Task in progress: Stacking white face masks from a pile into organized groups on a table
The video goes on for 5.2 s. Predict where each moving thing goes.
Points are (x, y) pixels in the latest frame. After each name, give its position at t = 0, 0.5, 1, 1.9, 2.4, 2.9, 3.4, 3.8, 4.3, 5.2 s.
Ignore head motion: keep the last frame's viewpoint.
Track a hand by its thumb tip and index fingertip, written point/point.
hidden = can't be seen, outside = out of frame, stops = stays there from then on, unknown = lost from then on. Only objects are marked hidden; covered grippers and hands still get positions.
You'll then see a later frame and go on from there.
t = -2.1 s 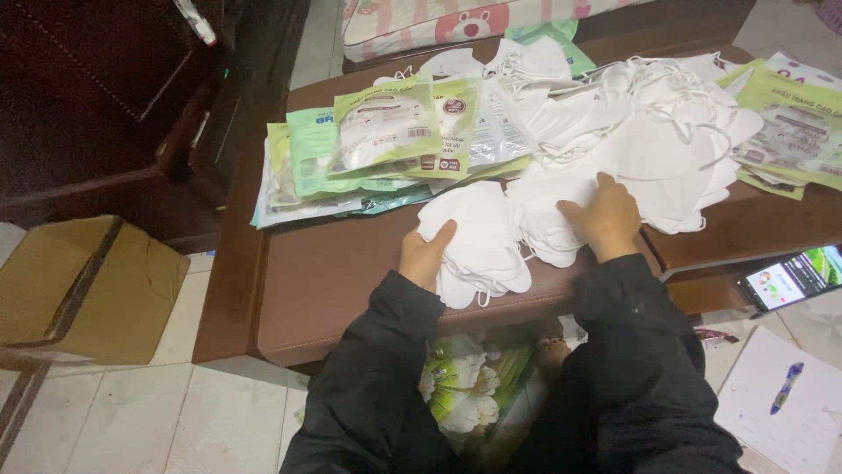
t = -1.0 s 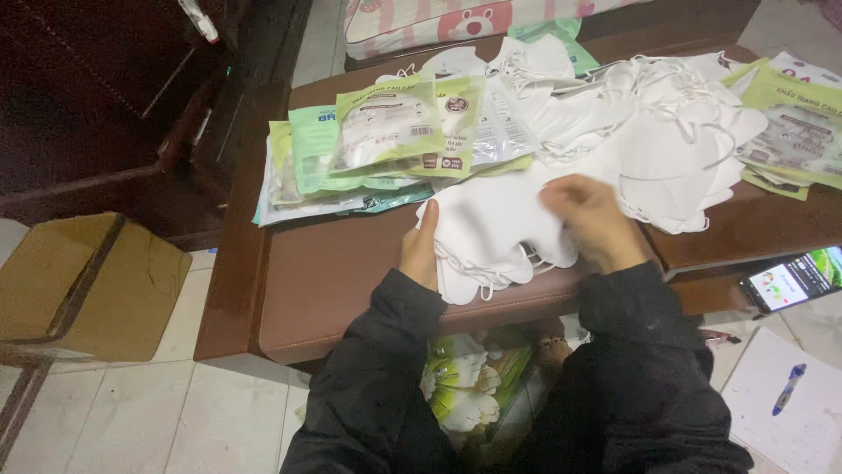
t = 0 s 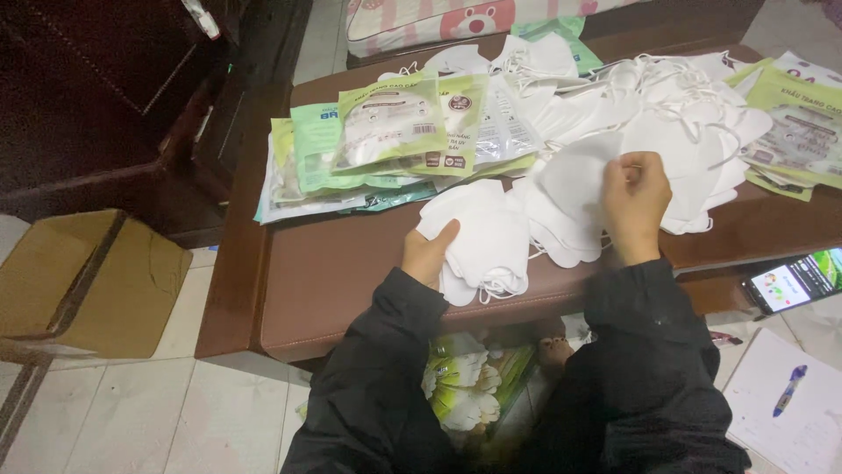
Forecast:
stack of white face masks: (476, 242) (477, 242) (477, 241) (543, 217) (581, 198) hidden hidden hidden hidden hidden
stack of white face masks: hidden hidden hidden hidden hidden (538, 191) (476, 227) (469, 234) (451, 240) (464, 246)
white face mask: (579, 179) (480, 230) (479, 231) hidden hidden hidden hidden hidden hidden hidden
white face mask: hidden hidden (571, 201) (551, 199) hidden hidden hidden hidden hidden hidden
white face mask: hidden hidden hidden hidden hidden hidden (562, 186) (538, 170) (450, 228) hidden
white face mask: hidden hidden hidden hidden hidden hidden hidden hidden (568, 187) (462, 234)
left hand: (468, 219)/(446, 218) (469, 217)/(446, 215) (469, 216)/(445, 215) (541, 195)/(515, 196) (590, 170)/(535, 140) (514, 196)/(505, 156) (459, 223)/(460, 208) (450, 212)/(451, 211) (441, 233)/(419, 193) (440, 241)/(436, 216)
right hand: (616, 165)/(620, 162) (518, 202)/(523, 204) (605, 182)/(614, 177) (591, 182)/(596, 179) (626, 173)/(640, 166) (566, 177)/(572, 175) (588, 197)/(600, 187) (567, 168)/(575, 166) (572, 201)/(615, 181) (510, 213)/(512, 201)

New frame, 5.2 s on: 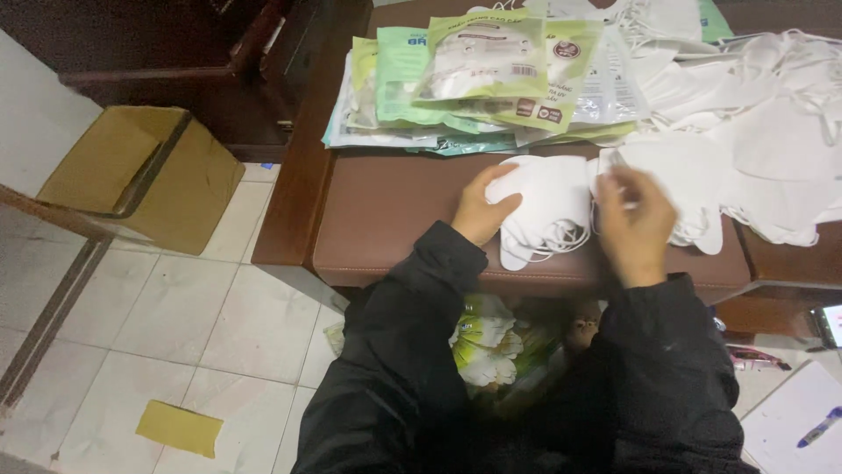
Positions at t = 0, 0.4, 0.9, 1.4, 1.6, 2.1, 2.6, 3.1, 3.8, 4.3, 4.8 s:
stack of white face masks: (541, 208) (534, 204) (545, 219) (532, 206) (536, 209) (538, 214) (541, 216) (536, 216) (539, 211) (522, 211) (531, 210)
white face mask: hidden (672, 176) (561, 179) (534, 195) (537, 197) hidden hidden hidden hidden hidden hidden
white face mask: hidden hidden hidden (680, 174) (684, 166) (543, 210) (546, 212) hidden hidden hidden hidden
white face mask: hidden hidden hidden hidden hidden hidden (676, 174) (577, 183) (542, 198) hidden hidden
white face mask: hidden hidden hidden hidden hidden hidden hidden hidden (663, 171) (532, 201) (535, 205)
left hand: (516, 197)/(518, 170) (509, 190)/(517, 185) (531, 181)/(519, 174) (510, 194)/(515, 168) (512, 194)/(523, 188) (527, 191)/(512, 172) (516, 194)/(524, 179) (527, 178)/(522, 169) (512, 196)/(521, 184) (513, 175)/(507, 177) (514, 189)/(493, 150)
right hand: (606, 181)/(610, 169) (689, 183)/(705, 176) (583, 189)/(599, 180) (681, 194)/(726, 175) (702, 175)/(716, 165) (593, 186)/(609, 170) (686, 183)/(688, 176) (592, 194)/(593, 182) (672, 189)/(673, 185) (534, 211)/(532, 202) (655, 198)/(672, 185)

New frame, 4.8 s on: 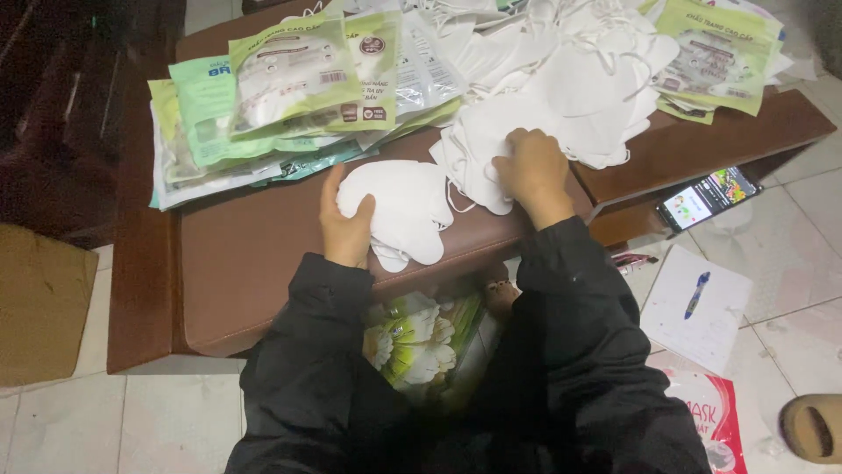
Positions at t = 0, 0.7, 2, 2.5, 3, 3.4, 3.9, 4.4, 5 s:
stack of white face masks: (397, 211) (400, 217) (402, 219) (406, 218) (411, 221) (408, 219) (407, 217) (409, 218) (412, 224)
white face mask: (497, 138) (421, 151) hidden hidden hidden hidden hidden hidden hidden
white face mask: hidden hidden (420, 175) (403, 206) (409, 209) hidden hidden hidden hidden
white face mask: hidden hidden hidden hidden (492, 141) (423, 152) (407, 194) (409, 195) hidden
white face mask: hidden hidden hidden hidden hidden hidden (488, 145) (488, 141) (400, 187)
left hand: (372, 196)/(340, 164) (342, 174)/(376, 181) (341, 177)/(376, 183) (379, 195)/(371, 185) (382, 203)/(385, 189) (347, 175)/(379, 186) (374, 189)/(375, 189) (373, 190)/(374, 190) (353, 176)/(377, 170)
right hand: (503, 162)/(513, 145) (444, 167)/(439, 159) (428, 172)/(429, 166) (445, 166)/(445, 157) (498, 158)/(501, 152) (438, 169)/(437, 159) (484, 158)/(497, 136) (504, 135)/(502, 131) (398, 207)/(392, 201)

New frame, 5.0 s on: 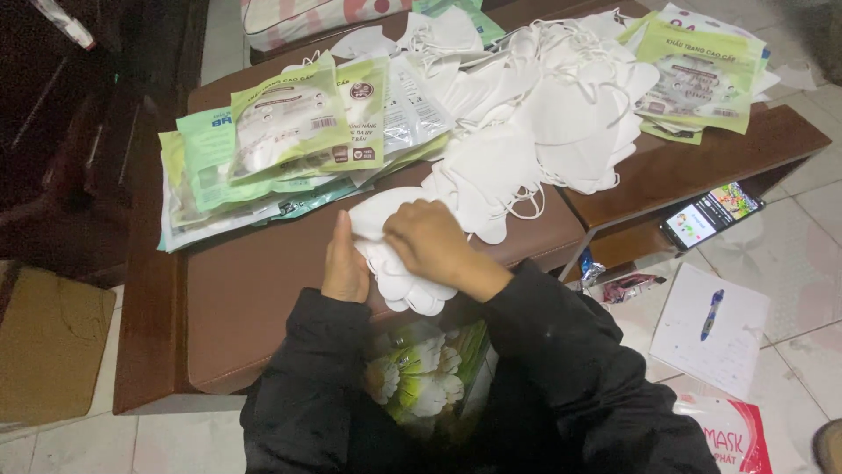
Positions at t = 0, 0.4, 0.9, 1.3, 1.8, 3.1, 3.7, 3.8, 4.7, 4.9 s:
stack of white face masks: (405, 253) (397, 250) (393, 241) (395, 245) (392, 240) (402, 231) (446, 197) (459, 191) hidden hidden
stack of white face masks: hidden hidden hidden hidden hidden hidden hidden hidden (447, 183) (409, 180)
white face mask: hidden hidden (482, 174) (406, 195) (386, 211) hidden hidden hidden hidden hidden
white face mask: hidden hidden hidden hidden hidden (486, 164) (439, 175) (452, 165) hidden hidden
left hand: (347, 210)/(371, 203) (367, 219)/(365, 217) (359, 217)/(352, 214) (361, 215)/(360, 214) (362, 218)/(354, 211) (372, 210)/(364, 203) (432, 164)/(414, 157) (444, 155)/(425, 149) (443, 170)/(418, 166) (399, 169)/(387, 170)
right hand: (391, 238)/(386, 232) (466, 173)/(467, 160) (491, 185)/(491, 176) (415, 198)/(412, 189) (437, 188)/(437, 173) (514, 140)/(515, 125) (477, 161)/(467, 150) (524, 139)/(516, 128) (585, 140)/(607, 127) (589, 125)/(603, 108)

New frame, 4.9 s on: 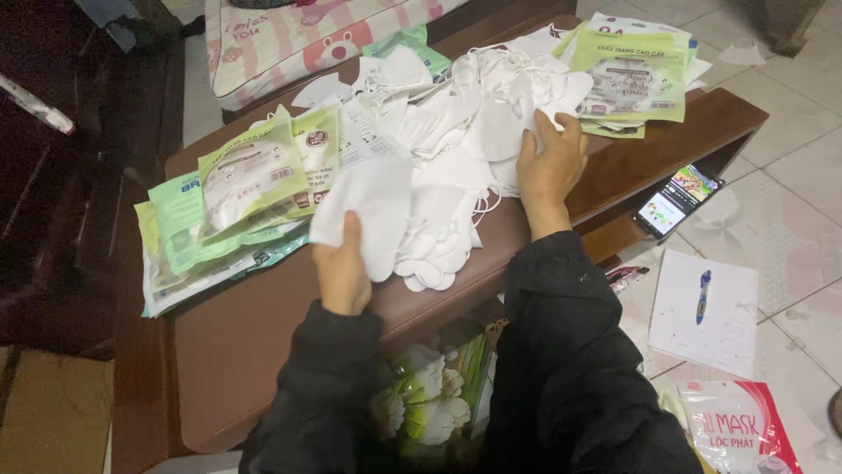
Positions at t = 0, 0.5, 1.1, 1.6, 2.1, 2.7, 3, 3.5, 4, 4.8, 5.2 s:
stack of white face masks: (364, 213) (334, 266) (331, 273) (342, 276) (347, 275) (347, 277) (340, 274) (340, 280) (353, 293) (347, 293) (350, 281)
white face mask: hidden (425, 219) (376, 216) (344, 266) (348, 264) hidden hidden hidden hidden hidden hidden
white face mask: hidden hidden hidden hidden (412, 219) (346, 258) (339, 262) (342, 269) hidden hidden hidden
white face mask: hidden hidden hidden hidden hidden hidden hidden (418, 223) (377, 250) (372, 244) (347, 271)
left hand: (351, 206)/(344, 207) (330, 260)/(293, 253) (327, 267)/(277, 249) (328, 271)/(279, 238) (331, 275)/(333, 259) (322, 254)/(331, 252) (320, 268)/(297, 253) (324, 274)/(324, 259) (326, 259)/(336, 256) (319, 268)/(313, 249) (324, 269)/(290, 243)
right hand: (528, 136)/(537, 119) (424, 213)/(441, 175) (385, 200)/(392, 170) (391, 223)/(397, 185) (427, 210)/(428, 198) (359, 241)/(362, 227) (401, 210)/(397, 193) (431, 206)/(436, 191) (381, 229)/(382, 198) (392, 204)/(397, 175) (398, 211)/(396, 186)

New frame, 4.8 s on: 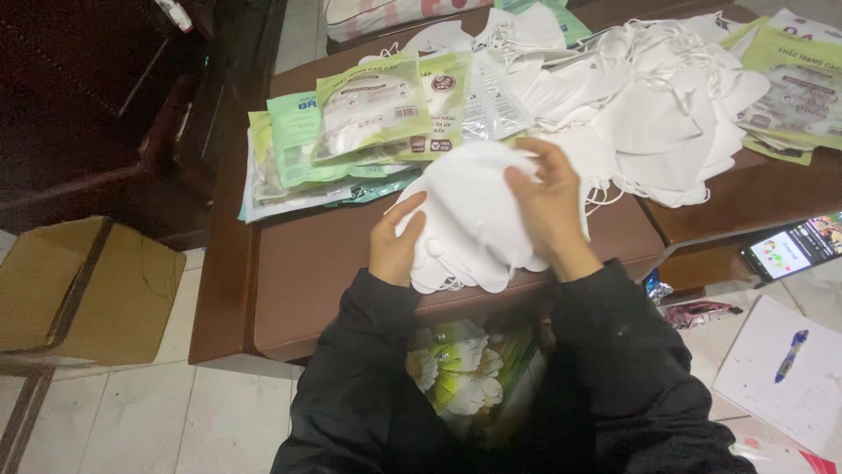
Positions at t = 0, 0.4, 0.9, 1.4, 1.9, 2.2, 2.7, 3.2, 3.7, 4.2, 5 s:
white face mask: (480, 204) (445, 225) (448, 231) hidden hidden hidden hidden hidden hidden hidden hidden
white face mask: hidden hidden (537, 193) (472, 208) hidden hidden hidden hidden hidden hidden hidden
white face mask: hidden hidden hidden hidden (501, 219) (458, 227) (452, 226) hidden hidden hidden hidden
white face mask: hidden hidden hidden hidden hidden hidden (526, 211) (498, 194) (458, 232) (495, 212) (439, 232)
left hand: (420, 215)/(418, 194) (424, 217)/(395, 183) (417, 220)/(421, 207) (424, 208)/(425, 206) (418, 213)/(418, 208) (442, 215)/(432, 206) (425, 223)/(423, 206) (415, 200)/(425, 209) (426, 207)/(432, 216) (412, 216)/(398, 191) (413, 208)/(412, 209)
right hand: (515, 168)/(529, 138) (513, 177)/(518, 151) (557, 174)/(568, 164) (495, 185)/(510, 166) (525, 176)/(528, 163) (480, 196)/(477, 186) (531, 192)/(555, 173) (529, 167)/(537, 154) (482, 200)/(502, 164) (521, 168)/(529, 150) (547, 192)/(577, 160)

